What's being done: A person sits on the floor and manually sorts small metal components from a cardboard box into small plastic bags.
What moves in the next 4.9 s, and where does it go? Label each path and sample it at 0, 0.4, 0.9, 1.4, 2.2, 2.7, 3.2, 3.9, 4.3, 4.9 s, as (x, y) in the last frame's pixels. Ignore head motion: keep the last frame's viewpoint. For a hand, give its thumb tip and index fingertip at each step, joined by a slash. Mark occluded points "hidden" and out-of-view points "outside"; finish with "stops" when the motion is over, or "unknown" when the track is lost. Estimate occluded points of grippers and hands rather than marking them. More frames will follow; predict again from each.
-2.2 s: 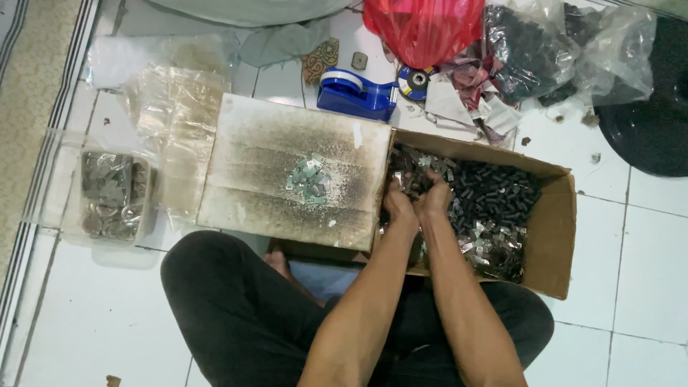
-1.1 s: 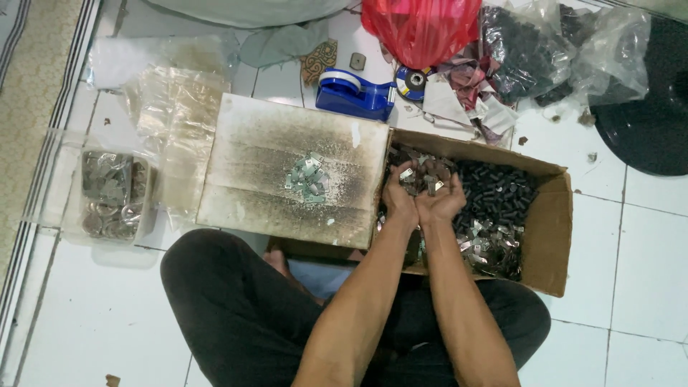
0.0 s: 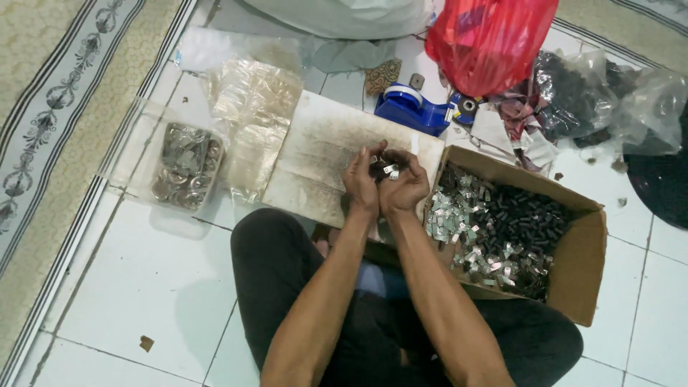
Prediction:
handful of small metal clips: hidden hidden hidden hidden hidden hidden (450, 207) (465, 206) stops
left hand: (363, 148)/(379, 144) (366, 144)/(374, 135) (345, 141)/(350, 131) (349, 143)/(354, 134) (463, 192)/(468, 189) (457, 201)/(445, 220) (436, 192)/(440, 197) (446, 194)/(450, 191) (444, 196)/(449, 190) (454, 190)/(460, 185)
right hand: (415, 162)/(403, 157) (388, 166)/(390, 139) (356, 199)/(384, 148) (356, 158)/(352, 154) (491, 161)/(483, 159) (447, 208)/(458, 194) (457, 196)/(464, 195) (487, 197)/(487, 197) (503, 199)/(482, 192) (508, 208)/(481, 200)

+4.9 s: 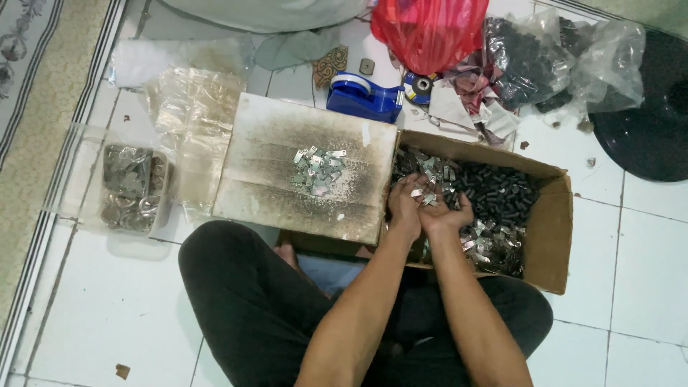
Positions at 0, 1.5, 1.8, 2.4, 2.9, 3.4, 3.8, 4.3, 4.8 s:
handful of small metal clips: (427, 195) (331, 175) hidden hidden hidden hidden hidden hidden hidden
handful of small metal clips: hidden hidden hidden hidden hidden hidden (409, 170) (414, 179) (423, 180)
left hand: (409, 179)/(415, 173) (303, 135)/(317, 125) (316, 149)/(303, 133) (321, 153)/(304, 132) (368, 164)/(362, 138) (407, 163)/(412, 183) (400, 159)/(408, 167) (396, 176)/(403, 185) (404, 179)/(412, 180)
right hand: (465, 191)/(440, 185) (350, 168)/(346, 138) (321, 194)/(336, 139) (302, 155)/(307, 150) (387, 142)/(387, 131) (401, 175)/(417, 151) (402, 168)/(413, 152) (426, 170)/(431, 166) (448, 167)/(437, 167)

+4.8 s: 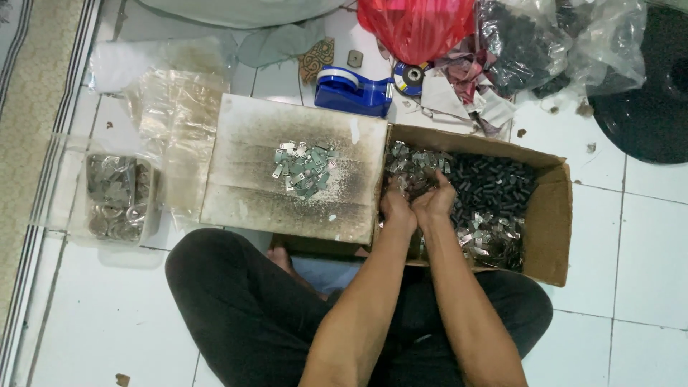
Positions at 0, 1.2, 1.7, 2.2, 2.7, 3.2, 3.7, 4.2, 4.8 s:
handful of small metal clips: (415, 180) (416, 169) (343, 161) hidden hidden hidden hidden hidden hidden
pile of small silver metal clips: (303, 169) (303, 169) (303, 169) (313, 162) (311, 165) (329, 158) (310, 168) stops
left hand: (395, 179)/(404, 180) (398, 153)/(399, 150) (320, 140)/(322, 139) (290, 149)/(276, 127) (301, 156)/(292, 133) (328, 163)/(311, 136) (411, 174)/(402, 187) (388, 173)/(407, 174) (401, 172)/(408, 174)
right hand: (440, 166)/(429, 165) (444, 164)/(438, 164) (385, 152)/(370, 159) (307, 186)/(322, 134) (297, 166)/(296, 147) (335, 163)/(336, 142) (420, 176)/(436, 168) (406, 167)/(416, 161) (443, 162)/(439, 155)

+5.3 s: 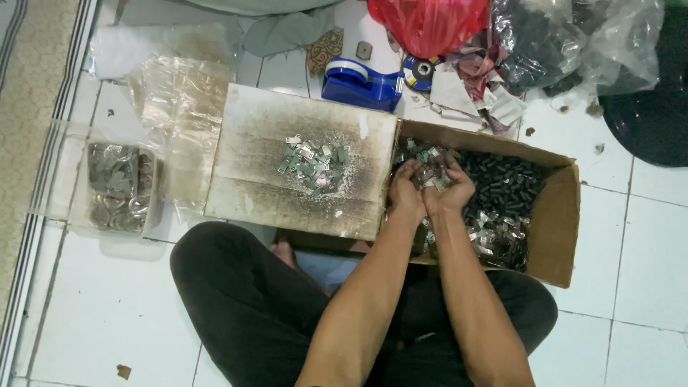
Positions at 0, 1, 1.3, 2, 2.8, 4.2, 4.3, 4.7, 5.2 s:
handful of small metal clips: (430, 175) (373, 150) (323, 159) hidden hidden hidden hidden hidden hidden
handful of small metal clips: hidden hidden hidden hidden hidden (423, 176) (426, 176) (429, 180) (446, 177)
left hand: (408, 164)/(412, 156) (356, 142)/(351, 127) (304, 136)/(309, 127) (300, 143)/(290, 125) (318, 153)/(293, 127) (405, 174)/(419, 178) (404, 177)/(419, 179) (416, 175)/(423, 175) (422, 159)/(432, 155)
right hand: (447, 171)/(445, 153) (396, 142)/(388, 127) (349, 147)/(339, 124) (311, 181)/(305, 129) (318, 142)/(308, 136) (441, 165)/(435, 157) (443, 164)/(436, 158) (449, 161)/(438, 170) (486, 170)/(466, 169)

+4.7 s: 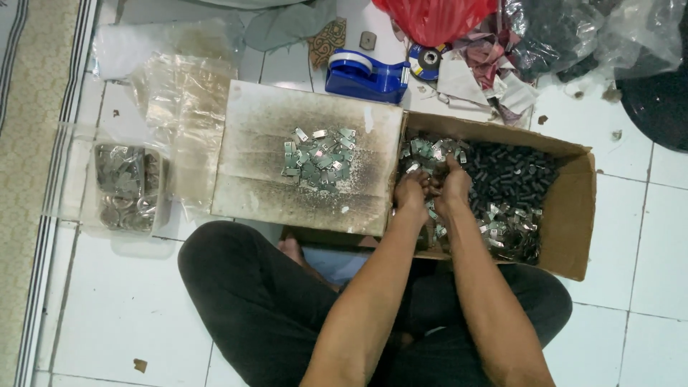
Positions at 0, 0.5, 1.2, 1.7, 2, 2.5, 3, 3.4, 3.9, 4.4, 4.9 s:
handful of small metal clips: (429, 175) (446, 172) (350, 131) hidden hidden hidden hidden hidden hidden hidden hidden
handful of small metal clips: hidden hidden hidden hidden hidden hidden hidden hidden (415, 155) (427, 167) (430, 170)
pile of small silver metal clips: (320, 159) (320, 159) (320, 159) (332, 152) (331, 153) (320, 148) (321, 141) (318, 147) stops
left hand: (416, 169)/(423, 169) (422, 154)/(432, 149) (334, 123)/(339, 108) (267, 114)/(291, 119) (301, 133)/(297, 117) (305, 131)/(299, 117) (342, 141)/(325, 116) (412, 166)/(396, 175) (398, 170)/(408, 159) (408, 161)/(427, 169) (426, 165)/(415, 163)
right hand: (450, 155)/(439, 165) (488, 165)/(468, 164) (368, 128)/(354, 112) (339, 140)/(328, 115) (309, 193)/(310, 125) (305, 150)/(304, 139) (355, 122)/(357, 117) (413, 156)/(427, 137) (411, 156)/(411, 146) (437, 149)/(434, 148) (441, 149)/(451, 161)

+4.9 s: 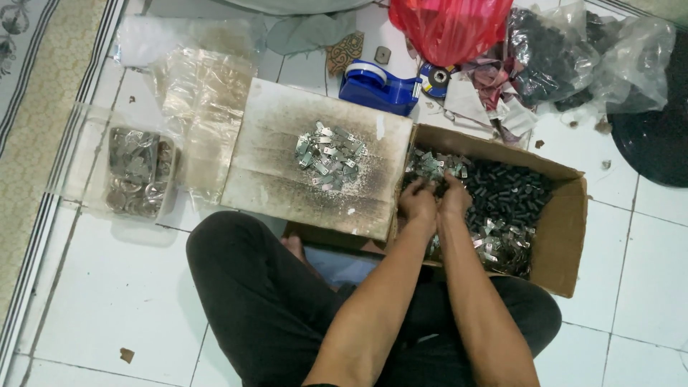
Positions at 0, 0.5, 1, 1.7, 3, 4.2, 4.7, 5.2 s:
handful of small metal clips: (435, 187) (441, 190) (419, 169) hidden hidden hidden hidden hidden
handful of small metal clips: hidden hidden hidden hidden hidden (429, 178) (442, 187) (438, 186)
left hand: (432, 182)/(421, 179) (431, 182)/(437, 189) (401, 159)/(406, 159) (295, 125)/(310, 125) (351, 148)/(333, 127) (430, 165)/(428, 170) (442, 167)/(436, 165) (449, 173)/(445, 167)
right hand: (448, 168)/(456, 181) (455, 171)/(456, 174) (450, 140)/(438, 155) (333, 166)/(352, 135) (324, 157)/(328, 140) (427, 179)/(423, 169) (454, 166)/(451, 170) (454, 171)/(448, 172)

